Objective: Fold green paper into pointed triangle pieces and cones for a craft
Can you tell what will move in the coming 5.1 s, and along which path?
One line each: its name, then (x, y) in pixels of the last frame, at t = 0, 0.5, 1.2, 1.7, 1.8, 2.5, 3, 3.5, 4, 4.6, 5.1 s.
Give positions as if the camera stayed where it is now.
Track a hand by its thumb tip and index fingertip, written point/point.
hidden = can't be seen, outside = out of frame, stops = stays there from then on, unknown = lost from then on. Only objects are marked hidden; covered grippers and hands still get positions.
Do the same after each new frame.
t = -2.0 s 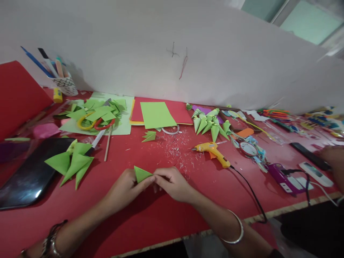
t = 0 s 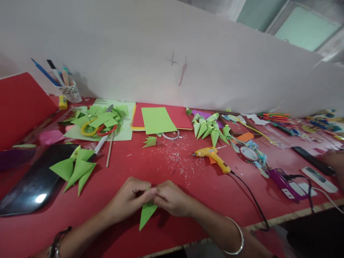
folded green paper triangle: (147, 212) (151, 183) (158, 175) (151, 171) (145, 170) (152, 170) (146, 169) (144, 170) (145, 174) (146, 173) (141, 171)
left hand: (154, 189)/(140, 202) (135, 168)/(140, 187) (135, 160)/(137, 172) (150, 183)/(146, 156) (152, 184)/(148, 154) (145, 169)/(145, 157) (141, 167)/(144, 154) (140, 163)/(141, 150) (146, 175)/(148, 159) (146, 174)/(148, 161) (143, 169)/(146, 158)
right hand: (148, 196)/(153, 207) (158, 176)/(161, 184) (156, 178)/(155, 162) (153, 167)/(157, 153) (152, 166)/(155, 153) (163, 165)/(153, 161) (153, 171)/(149, 171) (149, 174)/(151, 177) (149, 179)/(149, 176) (151, 178)/(150, 177) (146, 177)/(143, 173)

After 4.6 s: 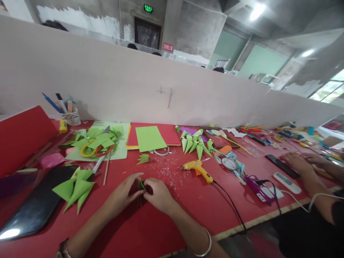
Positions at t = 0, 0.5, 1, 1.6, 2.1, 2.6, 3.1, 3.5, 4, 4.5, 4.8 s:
folded green paper triangle: (141, 188) (137, 187) (137, 184) (137, 183) (137, 183) (137, 181) (137, 182) (135, 180) (137, 181) (136, 179) (133, 180)
folded green paper triangle: (144, 159) (144, 159) (144, 159) (142, 160) (152, 182) (148, 182) (148, 182) (146, 182) (147, 185) (150, 179) (150, 178)
left hand: (140, 189)/(143, 177) (138, 185)/(141, 174) (138, 183)/(141, 174) (135, 182)/(139, 174) (133, 181)/(136, 169) (137, 185)/(136, 169) (136, 185)/(136, 168) (131, 179)/(131, 165) (136, 180)/(133, 166) (134, 179)/(135, 160) (128, 178)/(138, 160)
right hand: (145, 192)/(144, 192) (141, 192)/(138, 189) (151, 157)/(142, 154) (148, 162)/(144, 161) (153, 186)/(155, 186) (150, 187)/(151, 189) (153, 183)/(151, 188) (153, 186)/(149, 187) (153, 190)/(152, 191) (156, 182)/(154, 184) (156, 182)/(154, 183)

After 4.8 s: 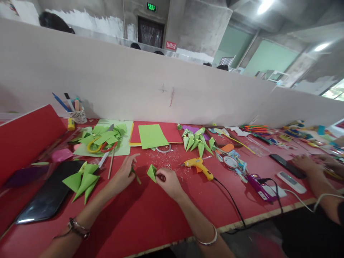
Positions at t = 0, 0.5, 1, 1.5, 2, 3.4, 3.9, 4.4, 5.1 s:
folded green paper triangle: (135, 174) (137, 178) (140, 177) (137, 176) (140, 177) (138, 172) (141, 174) (136, 168) (135, 161)
folded green paper triangle: (152, 173) (152, 174) (150, 177) (150, 178) (149, 178) (150, 175) (150, 176) (150, 172) (150, 194)
left hand: (130, 173)/(140, 156) (138, 179)/(141, 162) (140, 180)/(142, 164) (137, 177)/(139, 167) (137, 179)/(139, 178) (137, 176)/(139, 176) (139, 178)/(139, 180) (134, 171)/(136, 162) (136, 171)/(139, 163)
right hand: (157, 177)/(155, 178) (158, 178)/(155, 179) (155, 182)/(154, 183) (153, 183)/(154, 185) (154, 183)/(154, 184) (153, 181)/(154, 184) (151, 183)/(152, 183) (156, 175)/(155, 177) (157, 190)/(154, 191)

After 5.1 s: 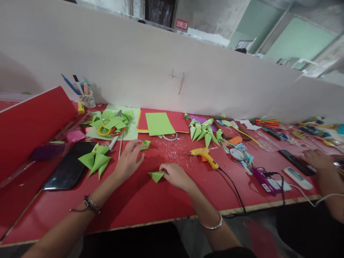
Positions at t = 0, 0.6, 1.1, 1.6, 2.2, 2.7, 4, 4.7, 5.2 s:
folded green paper triangle: (156, 176) (158, 175) (155, 175) (152, 175) (157, 171) (156, 171) (157, 166) stops
thin wooden stick: (120, 147) (120, 147) (122, 140) (131, 144) (150, 169) (151, 173) (154, 169) (152, 171) (151, 171)
left hand: (144, 155)/(147, 148) (154, 179)/(157, 176) unknown
right hand: (163, 173)/(160, 174) (156, 164)/(155, 165) (114, 154)/(120, 150) (132, 149)/(133, 145) (167, 173)/(166, 173) (159, 177)/(157, 174) (157, 174)/(158, 175) stops

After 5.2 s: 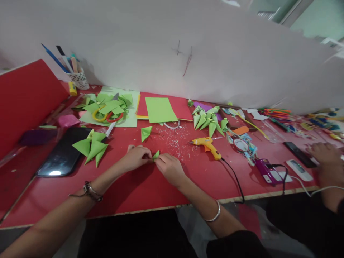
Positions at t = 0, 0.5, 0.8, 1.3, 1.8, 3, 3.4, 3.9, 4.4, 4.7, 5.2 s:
folded green paper triangle: (156, 156) (156, 155) (155, 155) (155, 156) (155, 155) (153, 158) (152, 157) (152, 156) (155, 148) (155, 149) (156, 151)
left hand: (152, 159)/(149, 161) (152, 158)/(149, 160) (151, 159)/(150, 161) (148, 164)/(151, 162) (149, 158)/(148, 159) (150, 160)/(148, 161) (151, 156)/(147, 161) (155, 157)/(151, 171) (156, 151)/(152, 163) (156, 153)/(154, 164) (156, 156)/(153, 167)
right hand: (156, 162)/(157, 165) (155, 162)/(156, 164) (156, 161)/(156, 164) (157, 159)/(156, 161) (155, 162)/(155, 163) (156, 159)/(155, 160) (155, 158)/(155, 158) (155, 160)/(152, 156) (160, 155)/(156, 152) (160, 155)/(160, 155) (161, 156)/(161, 158)

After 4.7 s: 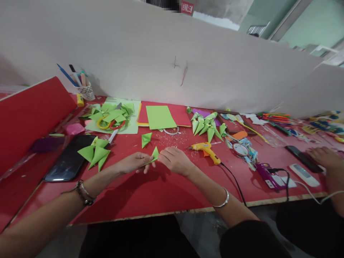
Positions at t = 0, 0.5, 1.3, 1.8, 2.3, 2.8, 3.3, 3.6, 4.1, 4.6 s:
folded green paper triangle: (155, 154) (156, 156) (156, 158) (156, 161) (148, 163) (151, 162) (150, 156) (151, 158) (150, 157) (149, 160)
left hand: (155, 158)/(154, 169) (156, 160)/(153, 172) (152, 161)/(147, 170) (151, 165)/(146, 174) (149, 162)/(145, 172) (147, 167)/(143, 170) (150, 155)/(144, 168) (151, 160)/(141, 171) (148, 157)/(142, 170) (146, 163)/(141, 169)
right hand: (160, 160)/(159, 160) (160, 161)/(161, 163) (154, 162)/(156, 163) (156, 164)/(158, 166) (154, 163)/(150, 160) (152, 163)/(149, 163) (155, 156)/(150, 154) (154, 158)/(150, 158) (153, 156)/(150, 155) (154, 159)/(153, 159)

